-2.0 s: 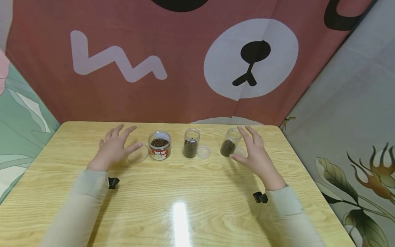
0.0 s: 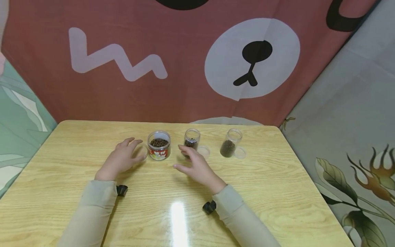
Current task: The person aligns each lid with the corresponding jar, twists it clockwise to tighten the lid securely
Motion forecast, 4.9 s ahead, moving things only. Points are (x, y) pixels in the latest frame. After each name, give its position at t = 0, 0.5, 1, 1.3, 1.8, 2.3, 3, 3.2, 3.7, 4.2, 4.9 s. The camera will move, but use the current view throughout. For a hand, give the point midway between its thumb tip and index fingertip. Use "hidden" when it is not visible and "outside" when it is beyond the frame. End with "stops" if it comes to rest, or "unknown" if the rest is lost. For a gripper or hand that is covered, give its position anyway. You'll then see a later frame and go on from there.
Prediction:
right hand: (177, 156) (172, 154) (169, 150) (167, 149) (165, 146) (164, 146) (163, 144) (163, 144) (163, 146) (164, 149) (165, 153)

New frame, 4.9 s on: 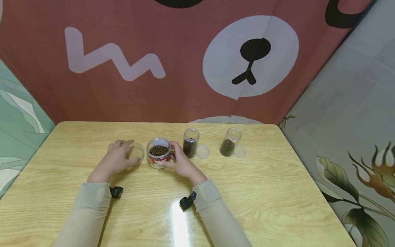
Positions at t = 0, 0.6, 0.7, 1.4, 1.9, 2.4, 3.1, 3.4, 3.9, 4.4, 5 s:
large clear round lid: (135, 152) (132, 145) (132, 145) (136, 139) (137, 139) (139, 137) (147, 140) (151, 141) (155, 145) stops
left hand: (138, 150) (136, 141) (136, 140) (136, 135) (137, 136) (137, 138) (146, 140) (149, 142) (153, 146) (155, 147) (156, 148)

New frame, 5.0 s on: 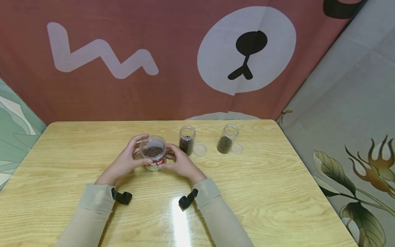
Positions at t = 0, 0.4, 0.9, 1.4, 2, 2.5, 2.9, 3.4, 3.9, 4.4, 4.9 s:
left hand: (151, 147) (152, 148) (153, 147) (153, 147) (154, 148) (153, 147) (153, 148) (154, 147) (162, 148) stops

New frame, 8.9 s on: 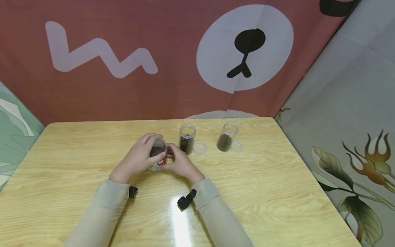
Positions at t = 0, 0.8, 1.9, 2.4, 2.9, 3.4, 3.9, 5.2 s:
left hand: (165, 144) (166, 147) (153, 148) (153, 147) (151, 149) (152, 148) stops

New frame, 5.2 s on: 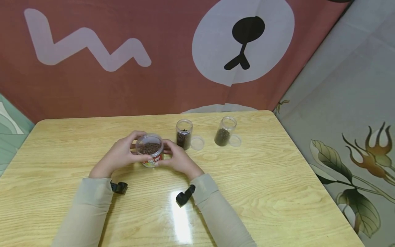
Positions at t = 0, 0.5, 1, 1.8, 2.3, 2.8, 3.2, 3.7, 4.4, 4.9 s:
right hand: (157, 153) (156, 153) (157, 153) (156, 154) (157, 154) (157, 154) (156, 154) (161, 143) (161, 137) (160, 136)

